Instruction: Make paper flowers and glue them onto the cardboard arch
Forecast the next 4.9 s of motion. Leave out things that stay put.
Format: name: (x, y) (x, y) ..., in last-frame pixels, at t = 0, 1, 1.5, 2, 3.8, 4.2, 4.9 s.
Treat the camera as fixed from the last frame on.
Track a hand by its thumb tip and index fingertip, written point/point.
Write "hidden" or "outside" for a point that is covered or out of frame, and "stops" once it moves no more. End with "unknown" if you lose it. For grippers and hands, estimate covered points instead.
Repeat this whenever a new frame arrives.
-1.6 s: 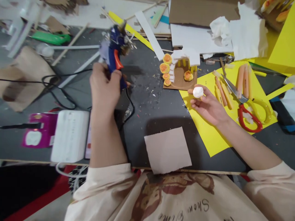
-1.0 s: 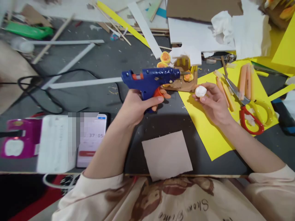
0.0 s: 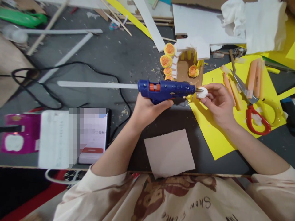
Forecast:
blue hot glue gun: (162, 91) (163, 91) (163, 92) (163, 92) (117, 61) stops
paper flower with white base: (202, 93) (207, 89) (204, 92) (201, 94) (209, 85) (207, 86) (203, 91)
left hand: (172, 101)/(166, 101) (170, 102)/(166, 100) (170, 102)/(165, 101) (169, 101)/(165, 101) (134, 70)/(123, 75) unknown
right hand: (200, 99)/(204, 89) (203, 95)/(210, 87) (200, 98)/(208, 91) (197, 100)/(203, 93) (209, 93)/(210, 84) (207, 92)/(209, 84) (203, 96)/(203, 89)

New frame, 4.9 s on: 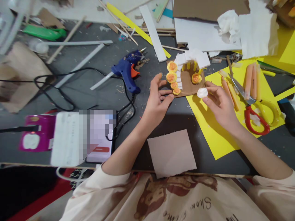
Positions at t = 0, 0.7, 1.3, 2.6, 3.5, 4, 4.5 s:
paper flower with white base: (202, 93) (181, 59) (176, 61) (175, 63) (180, 64) stops
cardboard arch model with flowers: (188, 76) (189, 82) stops
left hand: (173, 95)/(163, 74) (174, 96)/(163, 74) (174, 97)/(164, 75) (175, 101)/(170, 78) (173, 101)/(170, 77) (172, 101)/(171, 80) (174, 99)/(170, 76)
right hand: (202, 98)/(203, 92) (182, 60)/(186, 59) (178, 63)/(176, 56) (177, 64)/(172, 59) (181, 62)/(175, 62) stops

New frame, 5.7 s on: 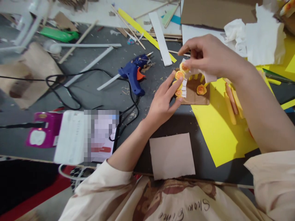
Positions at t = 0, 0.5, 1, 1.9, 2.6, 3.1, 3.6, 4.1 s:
paper flower with white base: (184, 67) (184, 66) (184, 66) (190, 56) stops
cardboard arch model with flowers: (194, 87) (194, 87) (194, 87) (192, 79) stops
white tissue sheet: (172, 156) (172, 156) (172, 156) (172, 156) (188, 122) (196, 115) (196, 112) (194, 111)
left hand: (183, 99)/(183, 77) (185, 101)/(183, 77) (186, 101)/(183, 76) (183, 134)/(183, 136) (181, 110)/(181, 97) (184, 114)/(188, 106) (187, 122)/(197, 117) (190, 129)/(189, 130)
right hand: (186, 63)/(179, 61) (188, 68)/(184, 67) (185, 68)/(181, 65) (200, 130)/(197, 128) (210, 111)/(209, 115) (223, 115)/(221, 118) (195, 137)/(193, 128) (197, 138)/(197, 129)

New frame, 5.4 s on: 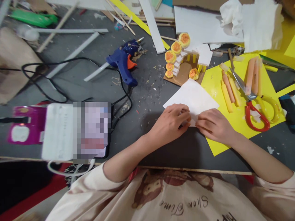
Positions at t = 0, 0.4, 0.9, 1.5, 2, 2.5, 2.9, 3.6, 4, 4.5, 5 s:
left hand: (187, 121)/(188, 122) (190, 125)/(192, 122) (188, 120)/(185, 122) (183, 118)/(179, 121) (186, 119)/(197, 110) (185, 118)/(192, 104) (183, 116)/(187, 102) (175, 116)/(189, 103) (186, 120)/(194, 96) (181, 115)/(188, 91) (179, 113)/(183, 91)
right hand: (196, 125)/(196, 126) (195, 124)/(196, 125) (194, 121)/(199, 124) (195, 118)/(201, 124) (199, 123)/(193, 123) (197, 120)/(197, 119) (199, 116)/(201, 112) (201, 117)/(193, 112) (198, 117)/(193, 110) (197, 119)/(195, 112) (199, 115)/(199, 107)

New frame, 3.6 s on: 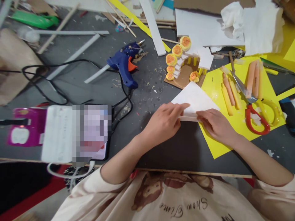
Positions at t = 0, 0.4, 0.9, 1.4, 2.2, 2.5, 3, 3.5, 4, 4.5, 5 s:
left hand: (176, 118)/(189, 106) (186, 122)/(195, 100) (181, 118)/(188, 94) (179, 116)/(184, 93) (175, 114)/(191, 99) (179, 117)/(193, 99) (178, 113)/(184, 94) (174, 109)/(175, 91) (168, 107)/(172, 89) (172, 111)/(187, 98) (173, 109)/(180, 93)
right hand: (201, 120)/(194, 115) (198, 120)/(194, 113) (197, 121)/(195, 114) (199, 118)/(199, 110) (200, 123)/(197, 122) (197, 122)/(197, 120) (199, 119)/(198, 115) (203, 114)/(202, 110) (209, 115)/(206, 108) (206, 119)/(196, 115) (203, 115)/(201, 111)

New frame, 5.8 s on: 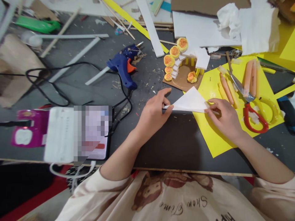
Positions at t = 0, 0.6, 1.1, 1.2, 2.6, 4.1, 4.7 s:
white tissue sheet: (189, 103) (188, 103) (189, 103) (190, 103) (190, 108) (187, 111) (191, 114)
left hand: (169, 106)/(171, 91) (165, 107)/(171, 95) (175, 113)/(186, 112) (178, 114)/(185, 112) (177, 109)/(181, 111) (175, 110)/(186, 103) (185, 117)/(193, 107)
right hand: (206, 110)/(206, 105) (207, 109)/(207, 101) (203, 114)/(195, 111) (202, 114)/(197, 112) (201, 111)/(200, 110) (199, 115)/(195, 112) (199, 118)/(196, 117)

